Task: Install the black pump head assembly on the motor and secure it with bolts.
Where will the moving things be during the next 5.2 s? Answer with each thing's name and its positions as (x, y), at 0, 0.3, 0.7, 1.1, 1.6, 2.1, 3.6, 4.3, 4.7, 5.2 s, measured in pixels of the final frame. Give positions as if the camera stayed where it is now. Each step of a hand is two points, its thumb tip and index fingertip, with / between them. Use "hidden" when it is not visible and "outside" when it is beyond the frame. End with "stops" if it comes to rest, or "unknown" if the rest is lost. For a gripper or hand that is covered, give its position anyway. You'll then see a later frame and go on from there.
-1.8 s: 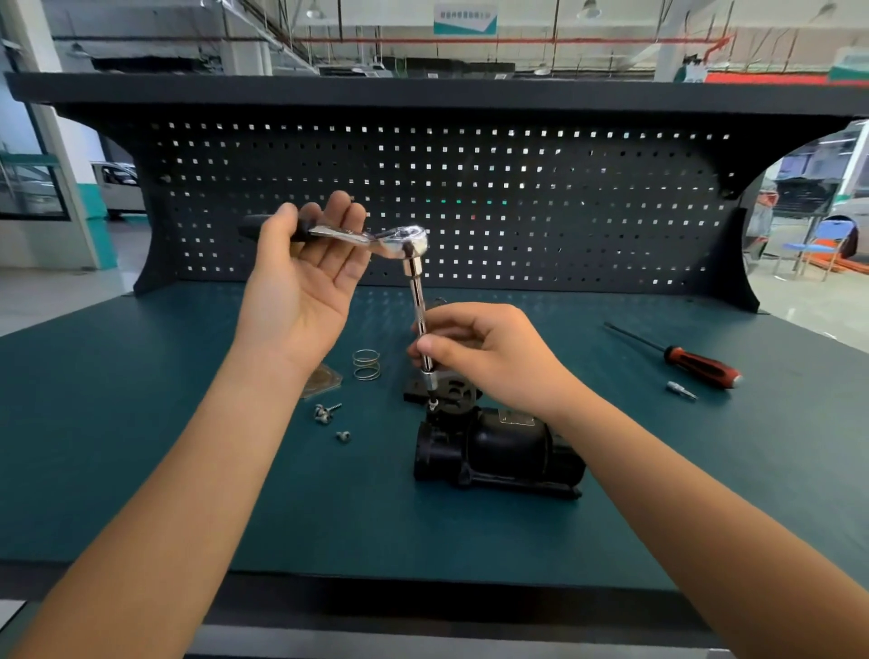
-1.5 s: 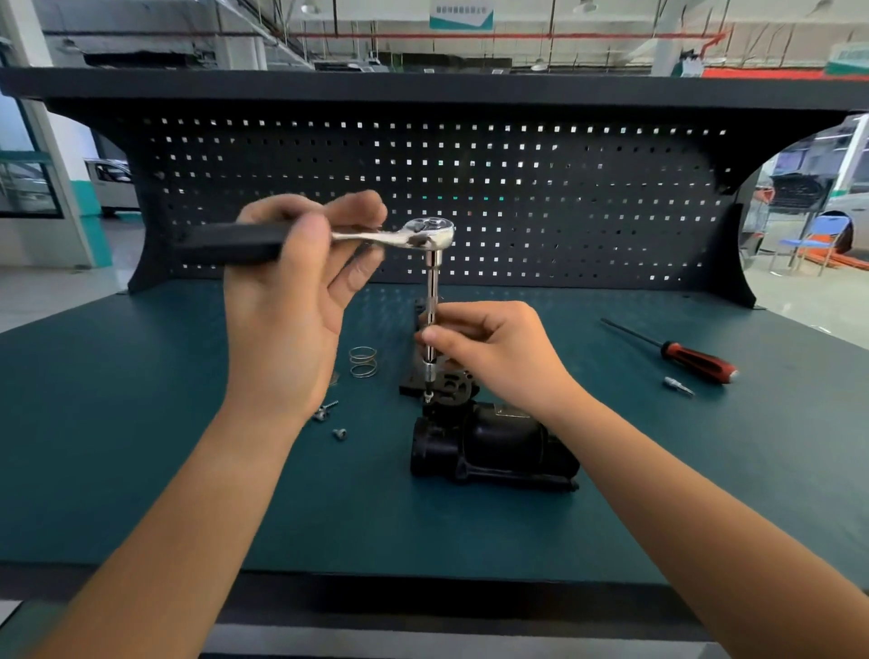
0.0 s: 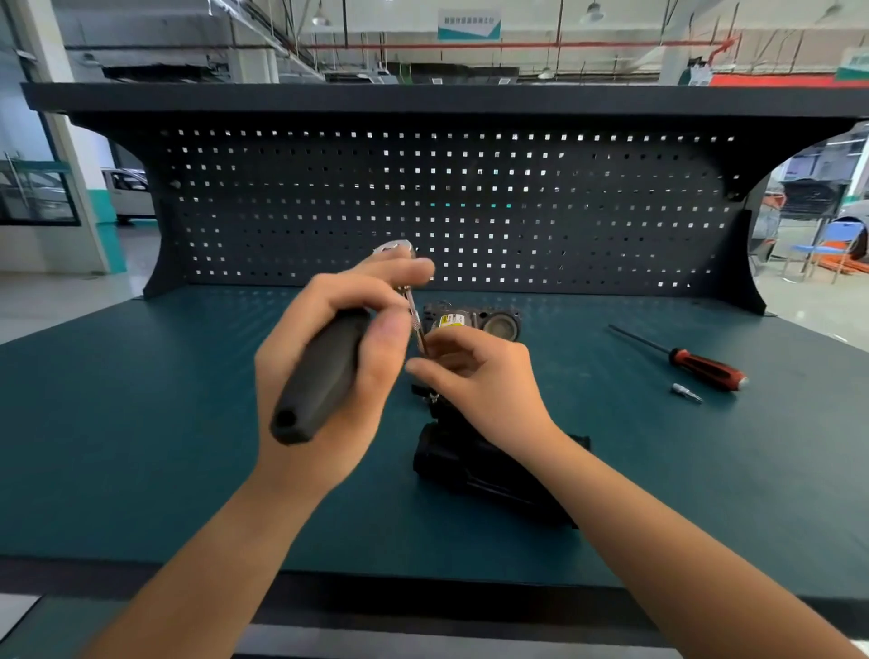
ratchet wrench with extension bar: (356, 326) (352, 271) (348, 257) (383, 242) (406, 259) (350, 278) (383, 237) (384, 302) (369, 283) (406, 241)
black pump head assembly: (492, 469) (491, 470) (493, 467) (493, 467) (493, 467) (493, 467) (493, 467) (493, 467) (496, 464) (501, 443)
left hand: (395, 294)/(411, 306) (317, 262)/(341, 245) (274, 233)/(295, 220) (313, 189)/(350, 192) (333, 150)/(353, 188) (307, 279)/(317, 276) (316, 207)/(339, 215) (338, 236)/(342, 250) (311, 237)/(311, 249) (347, 203)/(345, 216)
right hand: (408, 359)/(413, 350) (411, 358)/(407, 361) (428, 367)/(414, 347) (430, 377)/(412, 345) (429, 387)/(413, 366) (425, 386)/(416, 364) (438, 369)/(416, 343) (432, 362)/(410, 354) (447, 452)/(455, 382) (436, 367)/(417, 349)

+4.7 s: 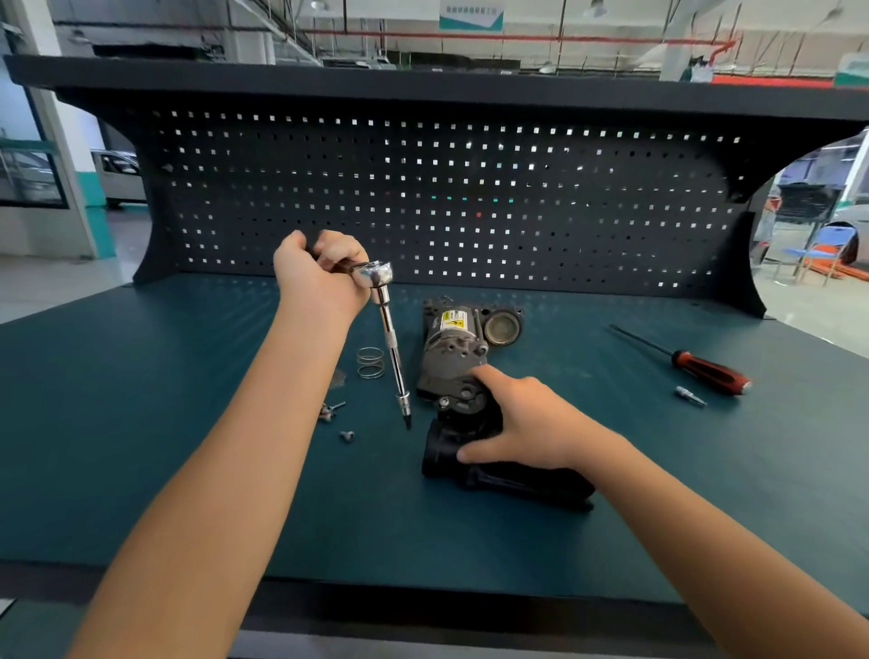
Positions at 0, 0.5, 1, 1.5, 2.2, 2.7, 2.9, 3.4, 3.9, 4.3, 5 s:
ratchet wrench with extension bar: (372, 277) (412, 234) (432, 230) (451, 235) (459, 248) (433, 304) (450, 290) (412, 234) (445, 229) (472, 321) (421, 236)
black pump head assembly: (502, 469) (506, 448) stops
left hand: (312, 227)/(312, 240) (351, 192)/(350, 206) (371, 178)/(378, 195) (411, 162)/(412, 180) (426, 159)/(441, 164) (450, 296)/(423, 282) (448, 300)/(484, 260) (339, 178)/(366, 179) (375, 161)/(395, 175) (495, 321)/(485, 316) (375, 185)/(408, 189)
right hand: (450, 455)/(458, 382) (441, 367)/(424, 349) (449, 358)/(436, 334) (449, 362)/(435, 344) (443, 383)/(428, 366) (441, 376)/(423, 363) (443, 379)/(429, 361) (448, 370)/(429, 347) (447, 376)/(437, 357) (445, 378)/(429, 357) (443, 365)/(428, 332)

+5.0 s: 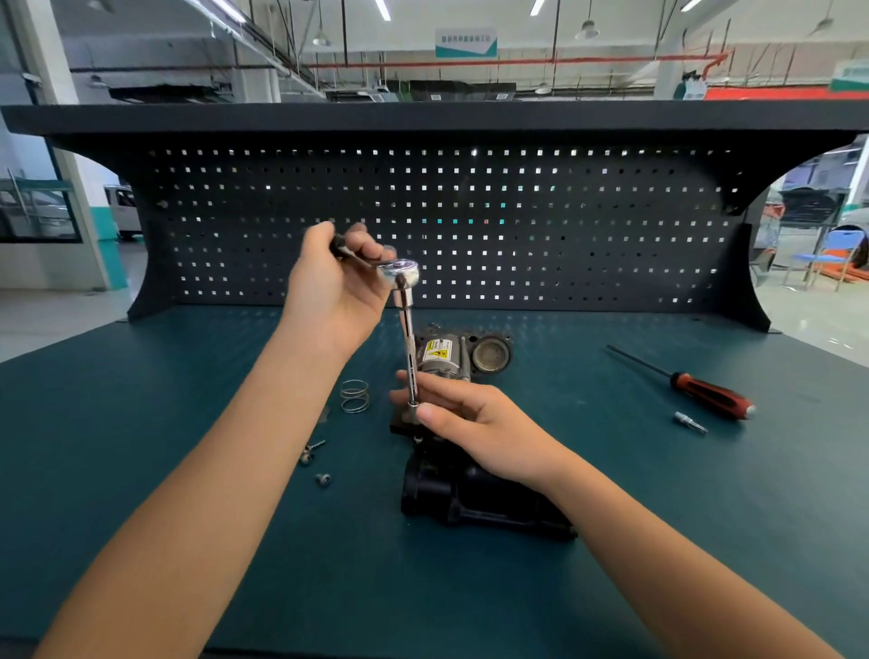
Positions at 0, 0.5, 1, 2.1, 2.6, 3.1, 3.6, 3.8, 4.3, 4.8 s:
ratchet wrench with extension bar: (387, 272) (396, 279) (345, 289) (393, 356) (358, 281) (422, 277) (343, 324) (339, 290) (398, 281) (390, 326)
left hand: (337, 222)/(369, 225) (339, 237)/(333, 248) (280, 281)/(307, 274) (424, 346)/(451, 312) (260, 235)/(313, 238) (386, 201)/(418, 216) (354, 315)/(347, 300) (282, 263)/(307, 257) (384, 210)/(432, 230) (392, 302)/(377, 313)
right hand: (413, 406)/(394, 373) (413, 412)/(402, 401) (414, 399)/(390, 373) (407, 409)/(390, 405) (408, 398)/(388, 416) (415, 406)/(394, 408) (405, 400)/(388, 393) (412, 390)/(390, 397) (421, 389)/(397, 388) (410, 397)/(397, 410)

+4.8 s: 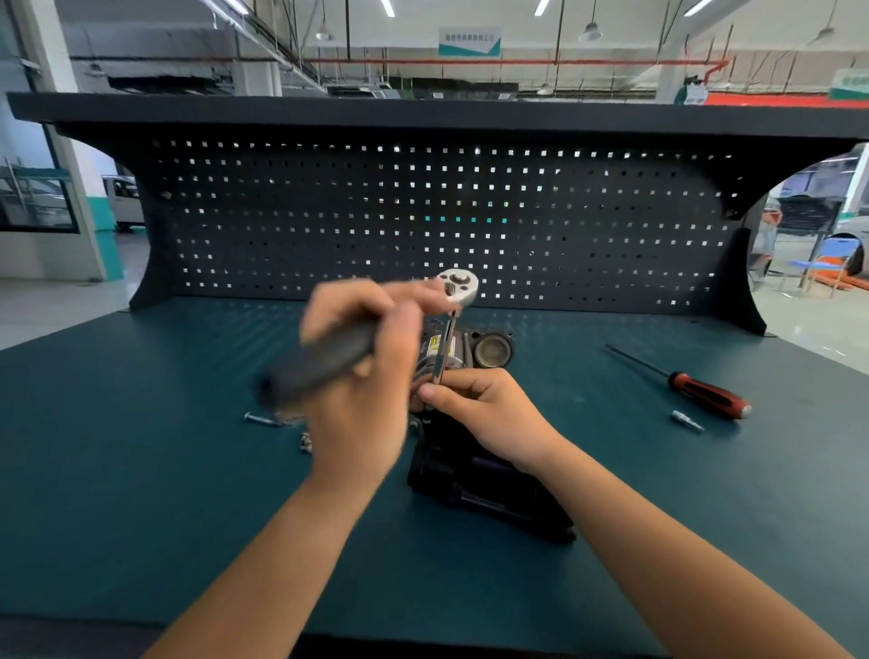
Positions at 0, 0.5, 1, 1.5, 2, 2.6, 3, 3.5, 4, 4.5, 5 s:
ratchet wrench with extension bar: (407, 315) (359, 290) (402, 284) (403, 279) (353, 299) (369, 274) (403, 267) (199, 312) (169, 406) (182, 416) (191, 413)
silver bolt: hidden hidden hidden hidden hidden hidden hidden (320, 436) (320, 436) (320, 436) (388, 398)
left hand: (409, 293)/(395, 302) (286, 250)/(319, 263) (370, 195)/(428, 215) (353, 196)/(388, 216) (327, 270)/(363, 288) (310, 213)/(356, 242) (353, 194)/(398, 225) (118, 255)/(123, 294) (111, 387)/(112, 415) (120, 420)/(121, 430) (120, 426)/(136, 428)
right hand: (417, 389)/(404, 400) (419, 381)/(401, 388) (428, 384)/(406, 392) (421, 398)/(407, 387) (405, 438)/(416, 364) (432, 436)/(413, 390) (430, 435)/(405, 403) (407, 420)/(405, 370) (333, 455)/(339, 462) (354, 431)/(332, 426) (349, 427)/(345, 422)

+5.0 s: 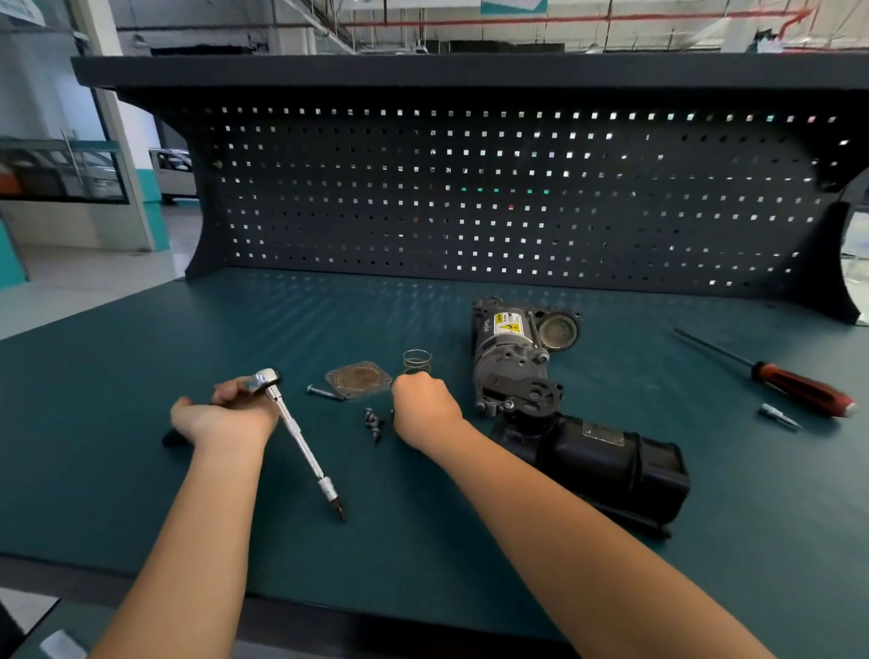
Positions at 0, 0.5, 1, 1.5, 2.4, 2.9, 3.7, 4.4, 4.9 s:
ratchet wrench with extension bar: (261, 383) (271, 395) (272, 397) (274, 399) (498, 169) (526, 204) (549, 216) (587, 223) (588, 235)
silver bolt: (462, 377) (570, 328) (564, 365) (552, 376) hidden hidden hidden hidden hidden
left hand: (196, 393)/(213, 396) (195, 388)/(223, 392) (195, 388)/(223, 391) (200, 387)/(228, 391) (395, 143)/(431, 163) (443, 154)/(477, 174) (500, 112)/(544, 139) (578, 92)/(632, 127) (572, 97)/(623, 136)
right hand: (414, 405)/(409, 399) (563, 331)/(557, 314) (554, 371)/(560, 355) (556, 382)/(546, 364) (547, 349)/(527, 316) (551, 340)/(548, 318) (555, 355)/(542, 330) (562, 361)/(549, 340) (532, 348)/(537, 320)

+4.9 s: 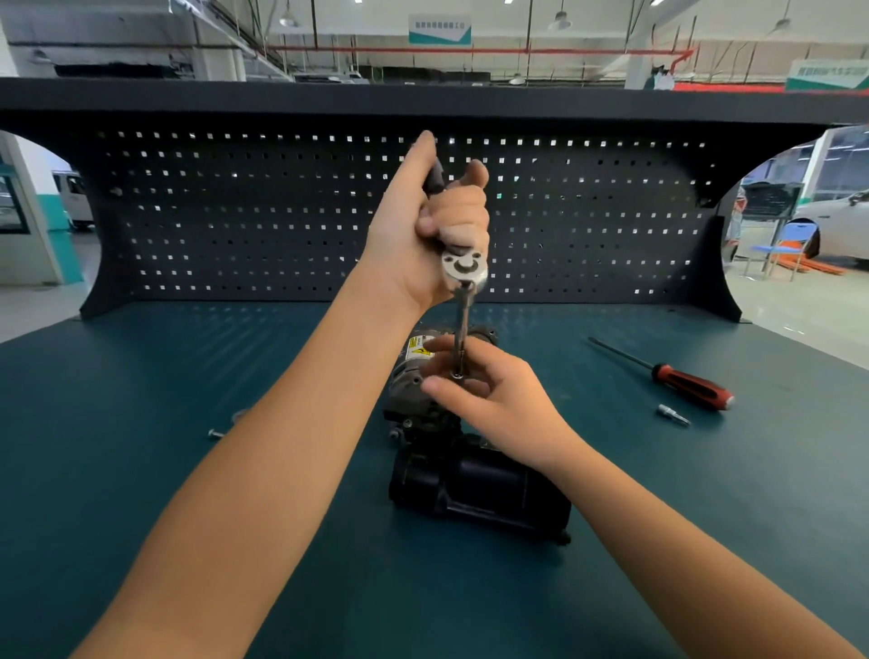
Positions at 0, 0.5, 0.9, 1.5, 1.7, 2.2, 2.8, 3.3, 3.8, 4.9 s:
ratchet wrench with extension bar: (462, 264) (454, 256) (430, 254) (437, 269) (393, 248) (415, 241) (387, 249) (414, 242) (389, 254) (405, 239)
left hand: (432, 132)/(476, 171) (358, 144)/(407, 195) (370, 149)/(416, 176) (356, 183)/(405, 218) (338, 193)/(362, 218) (347, 189)/(375, 211) (331, 205)/(370, 219) (327, 260)/(342, 226) (295, 220)/(315, 210) (264, 224)/(289, 205)
right hand: (422, 377)/(421, 350) (436, 391)/(444, 387) (442, 382)/(419, 371) (444, 387)/(433, 363) (444, 387)/(423, 347) (450, 382)/(446, 353) (449, 380)/(428, 357) (451, 383)/(445, 359) (449, 383)/(429, 367) (451, 378)/(438, 365)

